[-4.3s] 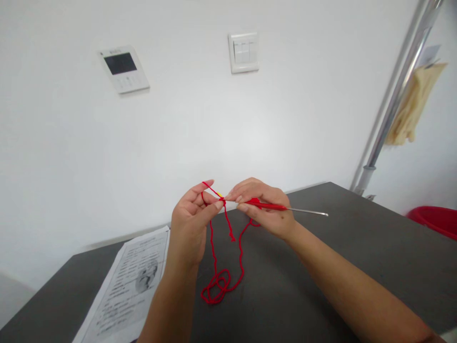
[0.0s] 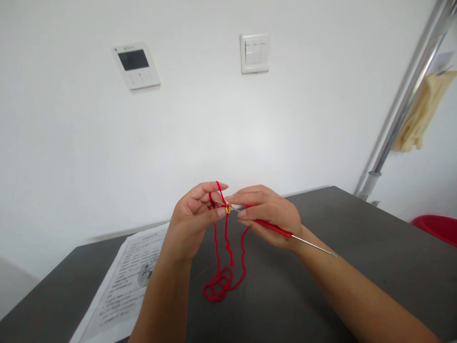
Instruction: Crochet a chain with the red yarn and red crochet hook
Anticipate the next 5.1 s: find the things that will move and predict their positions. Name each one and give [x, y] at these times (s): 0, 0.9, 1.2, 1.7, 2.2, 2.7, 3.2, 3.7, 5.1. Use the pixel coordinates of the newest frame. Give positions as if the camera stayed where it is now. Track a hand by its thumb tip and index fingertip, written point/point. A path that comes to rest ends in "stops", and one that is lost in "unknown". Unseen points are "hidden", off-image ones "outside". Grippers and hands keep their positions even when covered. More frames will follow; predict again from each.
red-handled crochet hook: [274, 228] [261, 229] [260, 231] [278, 216] [281, 212] [283, 218] [289, 209] [282, 207] [291, 208]
red yarn chain with yellow stitch marker: [226, 207] [235, 196] [229, 203] [219, 207] [216, 206] [216, 208] [220, 213] [227, 207] [230, 206]
left hand: [231, 209]/[226, 187] [236, 196]/[226, 182] [230, 202]/[231, 185] [223, 206]/[223, 188] [217, 205]/[222, 190] [218, 207]/[220, 194] [221, 213]/[223, 202] [230, 208]/[227, 194] [229, 204]/[228, 190]
right hand: [243, 222]/[239, 224] [236, 208]/[233, 212] [232, 214]/[230, 215] [241, 215]/[237, 212] [245, 214]/[243, 212] [247, 220]/[241, 220] [254, 221]/[254, 219] [248, 210]/[247, 210] [258, 211]/[259, 212]

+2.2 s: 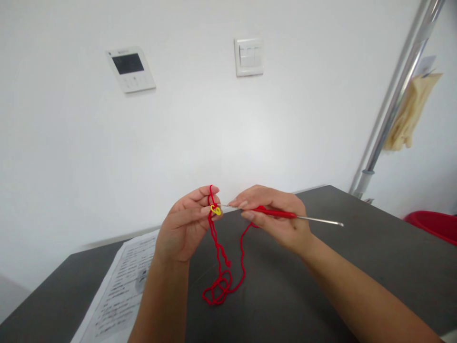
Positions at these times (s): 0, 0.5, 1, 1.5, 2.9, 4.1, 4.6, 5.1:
red-handled crochet hook: [277, 213] [280, 219] [285, 210] [278, 208] [287, 209] [277, 228] [266, 233] [265, 210]
red yarn chain with yellow stitch marker: [214, 209] [214, 211] [218, 216] [225, 210] [228, 208] [231, 201] [235, 197] [221, 196]
left hand: [214, 207]/[219, 192] [215, 210]/[217, 197] [219, 216]/[220, 204] [227, 210]/[224, 197] [226, 207]/[225, 192] [233, 202]/[224, 189] [238, 199]/[228, 189] [221, 197]/[224, 190]
right hand: [242, 216]/[240, 214] [244, 221]/[238, 223] [251, 223]/[251, 221] [245, 212]/[244, 211] [255, 213]/[256, 214] [244, 219]/[241, 220] [240, 216]/[236, 219] [238, 206]/[234, 205]

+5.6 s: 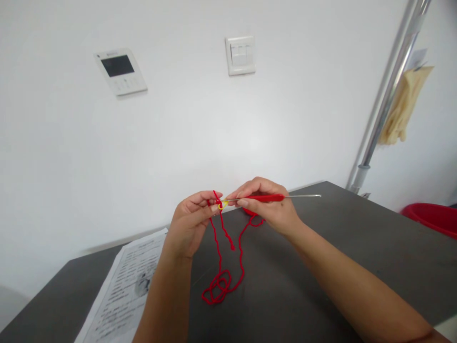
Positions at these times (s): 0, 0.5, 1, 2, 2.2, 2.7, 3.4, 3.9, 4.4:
red-handled crochet hook: [266, 198] [265, 213] [266, 216] [265, 210] [264, 215] [253, 231] [271, 210] [272, 225] [281, 225]
red yarn chain with yellow stitch marker: [220, 205] [223, 205] [226, 210] [227, 202] [227, 202] [229, 201] [212, 205] [208, 208] [211, 213]
left hand: [224, 206]/[221, 197] [218, 196]/[218, 197] [232, 207]/[227, 191] [221, 199]/[220, 182] [226, 200]/[219, 182] [232, 202]/[231, 187] [212, 205]/[216, 185] [207, 207]/[218, 190] [211, 212]/[220, 196]
right hand: [235, 203]/[237, 201] [234, 211]/[232, 213] [232, 216]/[232, 217] [234, 207]/[234, 205] [233, 212]/[232, 210] [225, 214]/[225, 219] [233, 208]/[232, 206] [236, 223]/[230, 225] [242, 227]/[236, 229]

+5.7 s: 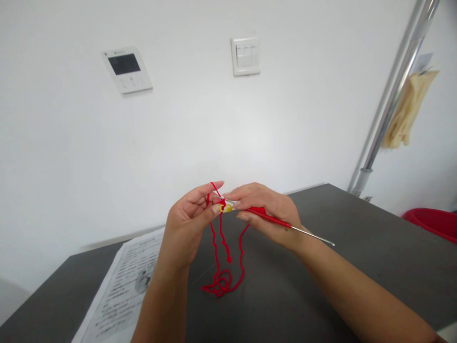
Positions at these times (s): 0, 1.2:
red-handled crochet hook: [272, 219] [277, 202]
right hand: [238, 217]/[231, 213] [248, 210]/[246, 207]

